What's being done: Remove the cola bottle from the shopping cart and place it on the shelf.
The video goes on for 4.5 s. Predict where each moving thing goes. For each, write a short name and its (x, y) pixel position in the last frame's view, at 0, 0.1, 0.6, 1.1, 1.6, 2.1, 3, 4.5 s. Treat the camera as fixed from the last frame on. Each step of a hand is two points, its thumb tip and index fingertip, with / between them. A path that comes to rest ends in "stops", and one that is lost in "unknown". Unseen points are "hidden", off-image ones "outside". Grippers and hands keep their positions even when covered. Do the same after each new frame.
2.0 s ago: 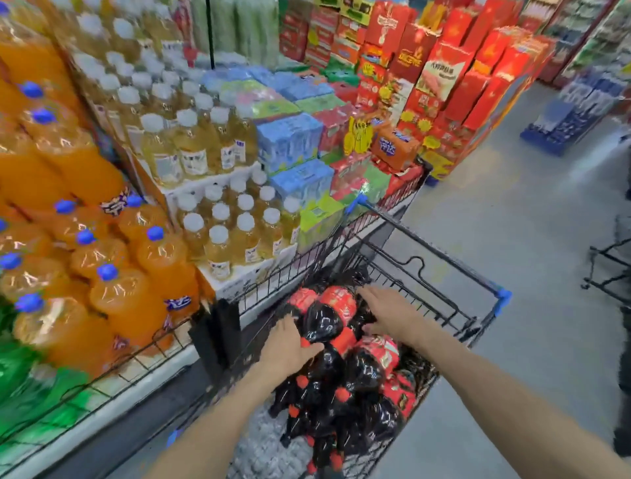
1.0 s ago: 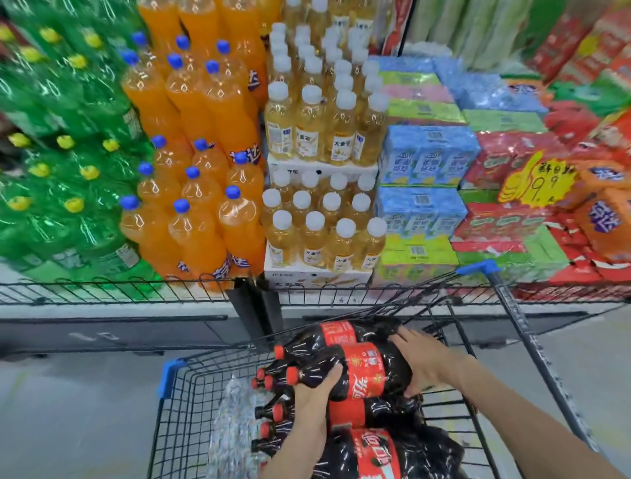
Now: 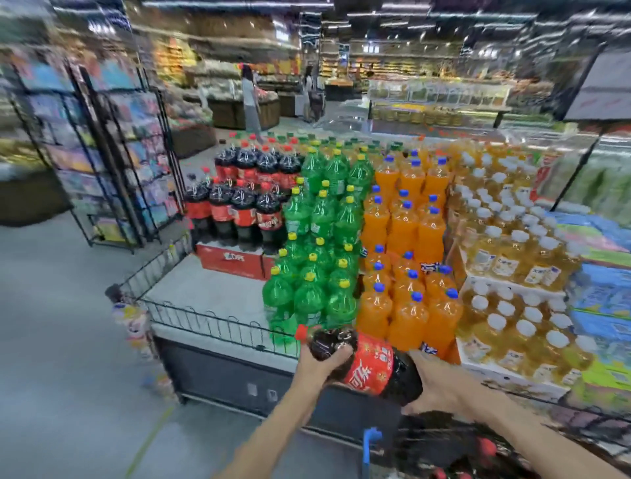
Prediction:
red-capped cola bottle: (365, 362) (320, 352) (194, 281) (156, 229) (144, 222) (167, 224) (176, 225) hidden
left hand: (356, 352)/(329, 334) (308, 339)/(288, 323) (181, 268)/(170, 261) (145, 215)/(135, 211) (141, 212)/(145, 207) (166, 222)/(174, 212) (174, 232)/(185, 217) (191, 300)/(230, 284)
right hand: (399, 410)/(394, 357) (353, 399)/(355, 348) (224, 318)/(233, 287) (176, 257)/(182, 238) (147, 253)/(166, 242) (160, 254)/(183, 244) (167, 255)/(190, 247) (202, 316)/(242, 301)

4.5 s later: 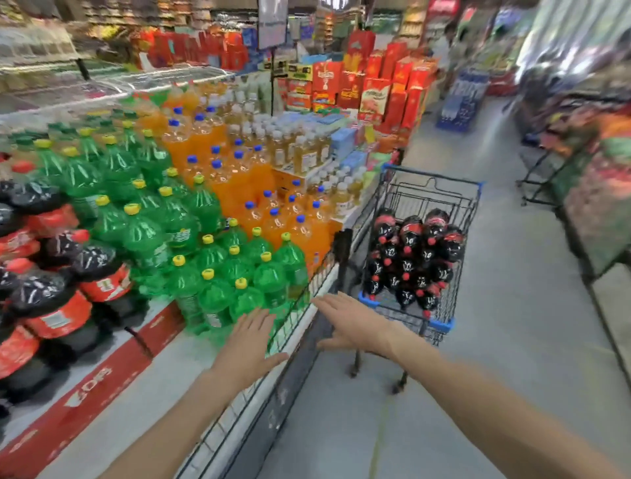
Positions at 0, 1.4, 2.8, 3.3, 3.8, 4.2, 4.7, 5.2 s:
red-capped cola bottle: (435, 227) (435, 227) (438, 225) (439, 213) (436, 230) (418, 294) (261, 388) (50, 463)
left hand: (293, 349)/(274, 311) (456, 218)/(437, 209) (433, 217)/(430, 242) (434, 205)/(423, 229) (432, 229)/(422, 243) (419, 290)/(392, 330) (248, 389)/(205, 444) (24, 468)/outside
right hand: (315, 341)/(313, 294) (468, 216)/(455, 201) (451, 221)/(424, 220) (452, 212)/(426, 212) (444, 232)/(416, 227) (425, 286)/(394, 282) (297, 373)/(246, 368) (132, 465)/(89, 432)

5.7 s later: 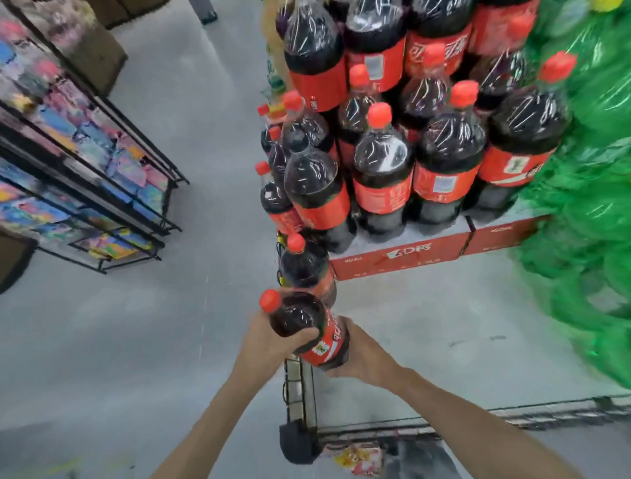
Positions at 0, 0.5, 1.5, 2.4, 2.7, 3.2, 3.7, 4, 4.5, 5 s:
left hand: (317, 332)/(297, 295) (316, 336)/(297, 291) (327, 401)/(306, 366) unknown
right hand: (323, 372)/(324, 324) (308, 355)/(318, 311) (395, 369)/(392, 318) unknown

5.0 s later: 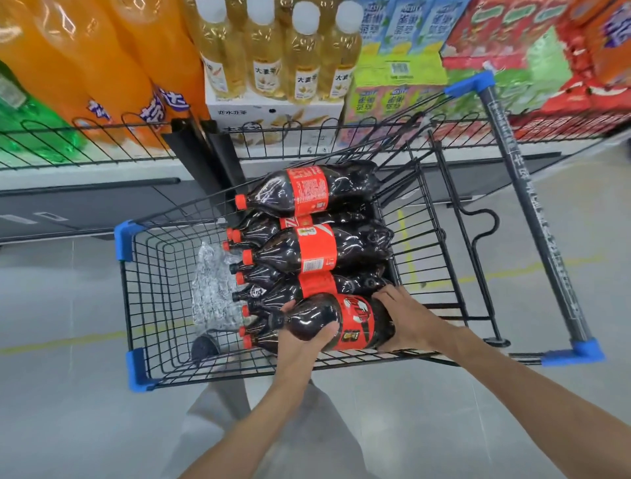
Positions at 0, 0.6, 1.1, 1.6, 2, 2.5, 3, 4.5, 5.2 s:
black-capped cola bottle: (340, 322) (350, 297) (198, 261) outside outside outside outside outside outside
left hand: (342, 328)/(310, 305) (345, 283)/(326, 261) (151, 249)/(132, 218) outside unknown
right hand: (377, 354)/(372, 297) (368, 346)/(378, 292) (241, 314)/(243, 246) outside outside outside outside outside outside

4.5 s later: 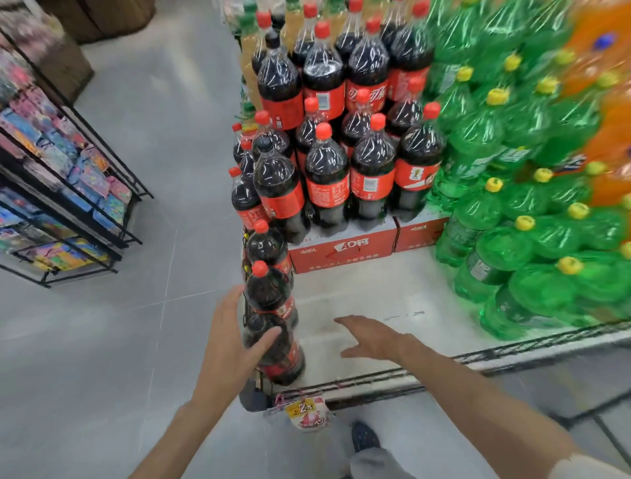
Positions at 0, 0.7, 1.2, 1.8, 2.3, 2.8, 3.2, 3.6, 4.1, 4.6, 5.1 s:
red-capped cola bottle: outside outside outside outside outside outside outside outside outside outside (519, 386)
left hand: (278, 330)/(250, 287) outside outside outside outside outside outside outside outside outside (556, 383)/(482, 355)
right hand: (343, 352)/(339, 316) outside outside outside outside outside outside outside outside outside (544, 425)/(486, 344)

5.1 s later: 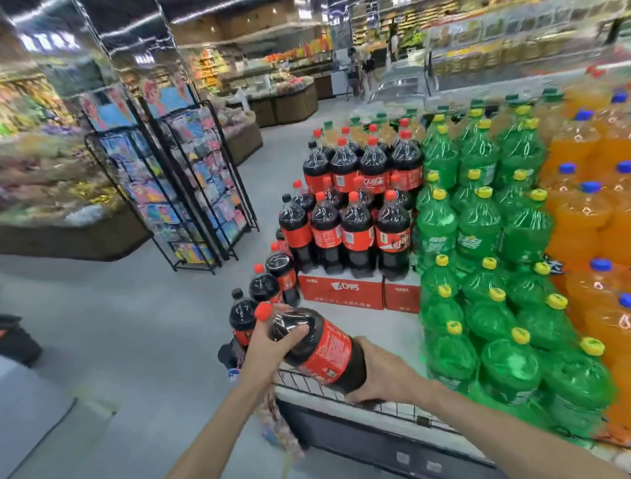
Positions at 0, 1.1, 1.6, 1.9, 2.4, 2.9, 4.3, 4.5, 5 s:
red-capped cola bottle: (320, 349) (301, 269) (305, 264) (305, 266) (300, 265) (289, 274) hidden hidden hidden
left hand: (309, 326)/(294, 310) (308, 266)/(301, 250) (311, 271)/(304, 253) (310, 272)/(301, 254) (298, 263)/(284, 235) (342, 314)/(341, 284) outside outside outside
right hand: (346, 401)/(348, 347) (297, 308)/(311, 288) (299, 296)/(311, 278) (299, 297)/(313, 279) (312, 308)/(326, 289) (372, 337)/(387, 307) unknown

